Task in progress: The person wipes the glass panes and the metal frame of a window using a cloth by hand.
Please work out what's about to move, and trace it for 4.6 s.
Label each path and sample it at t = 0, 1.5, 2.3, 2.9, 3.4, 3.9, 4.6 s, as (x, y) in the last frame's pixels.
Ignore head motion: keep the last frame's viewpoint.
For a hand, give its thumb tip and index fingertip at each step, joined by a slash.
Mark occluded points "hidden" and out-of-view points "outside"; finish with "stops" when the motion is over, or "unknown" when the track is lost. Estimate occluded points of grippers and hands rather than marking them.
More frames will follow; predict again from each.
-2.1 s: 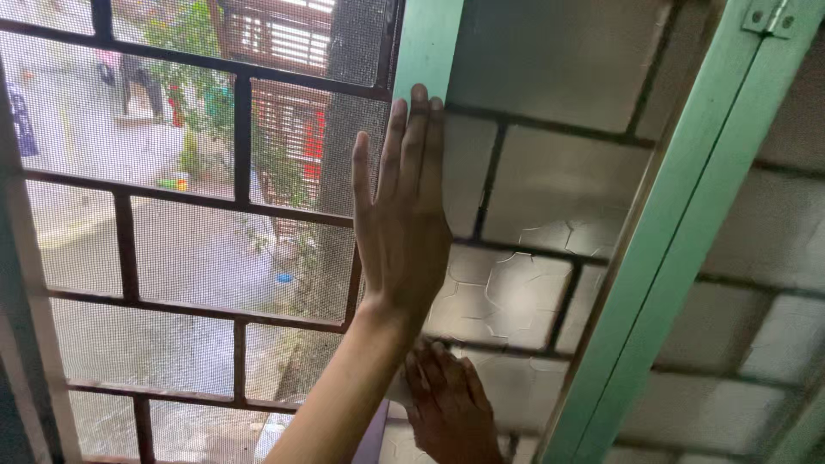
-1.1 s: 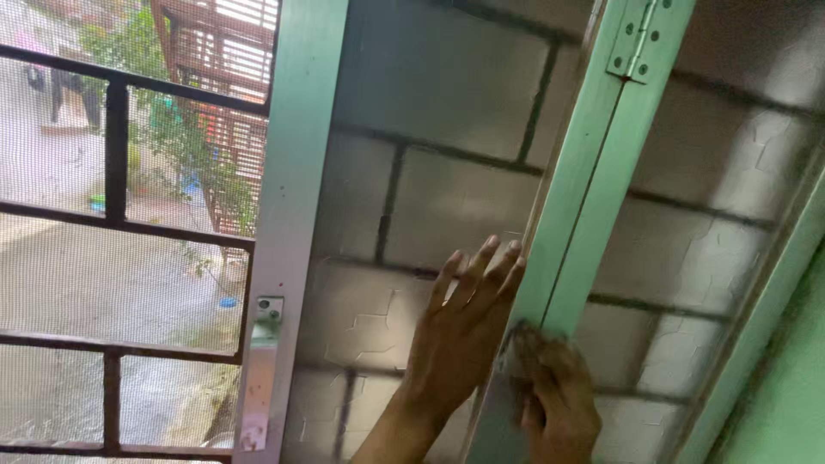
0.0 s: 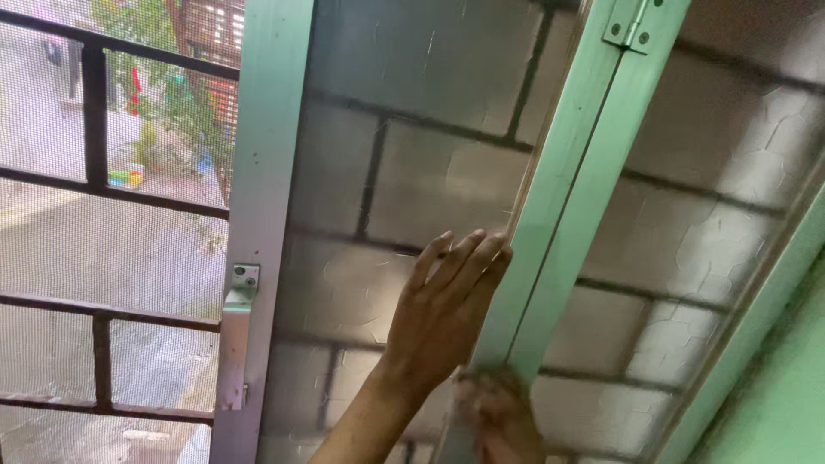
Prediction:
small grey cloth: (469, 393) (593, 237) outside outside outside outside outside
left hand: (481, 283)/(504, 245) (450, 241)/(470, 179) outside (557, 183)/(570, 168) (560, 225)/(576, 186) (565, 162)/(560, 174) (556, 178)/(541, 167)
right hand: (534, 364)/(528, 326) (591, 246)/(615, 212) outside outside outside outside outside

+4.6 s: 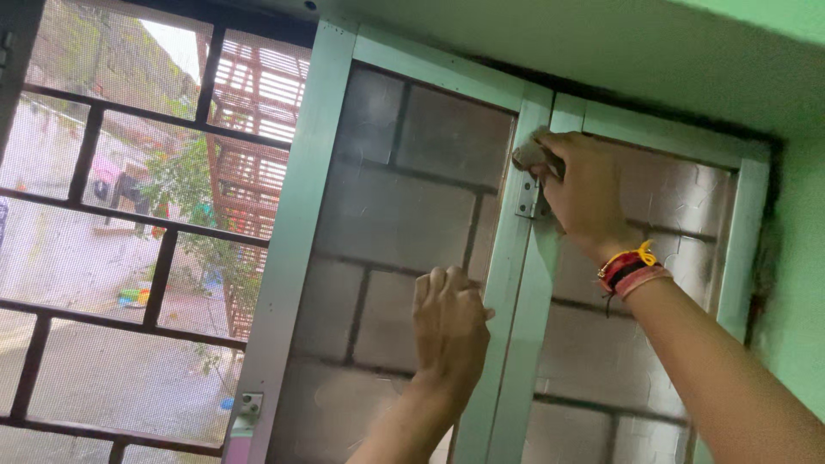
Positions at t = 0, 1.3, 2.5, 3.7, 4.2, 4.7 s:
small grey cloth: (534, 156) (525, 173) (536, 147) (533, 144) (519, 219) (520, 184)
left hand: (492, 307)/(480, 299) (101, 370)/(92, 345) (493, 176)/(508, 118) (487, 157)/(508, 130) (500, 163)/(509, 147) (493, 182)/(515, 140)
right hand: (538, 168)/(539, 135) (541, 187)/(529, 172) (553, 164)/(545, 126) (547, 157)/(530, 135) (538, 239)/(530, 205) (531, 200)/(527, 166)

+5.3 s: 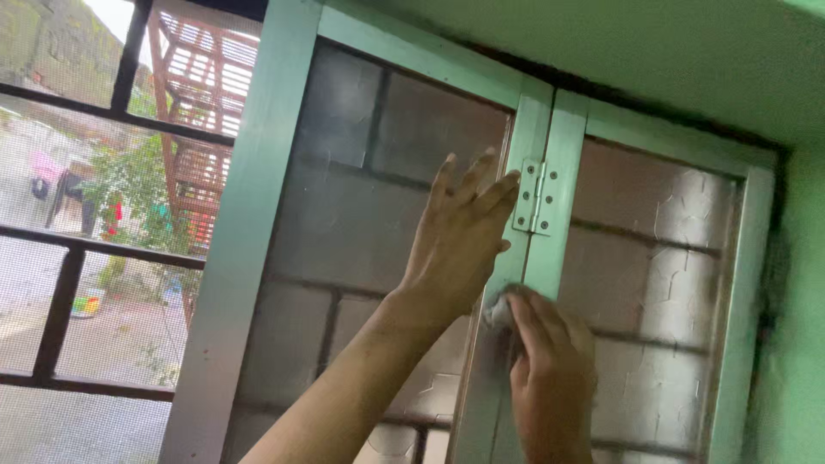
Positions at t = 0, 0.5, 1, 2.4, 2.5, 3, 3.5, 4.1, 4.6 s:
small grey cloth: (501, 311) (515, 254) (486, 393) (503, 274) (506, 257) outside (465, 455) outside outside
left hand: (505, 248)/(513, 186) (459, 271)/(497, 218) (471, 338)/(485, 286) (449, 334)/(469, 301) (454, 342)/(469, 300) (451, 406)/(464, 360) (437, 459)/(450, 429) outside/(448, 432) outside/(446, 434)
right hand: (534, 344)/(516, 298) (535, 280)/(520, 240) (504, 423)/(491, 384) (517, 289)/(507, 255) (516, 271)/(511, 240) outside (495, 456)/(477, 422) outside outside

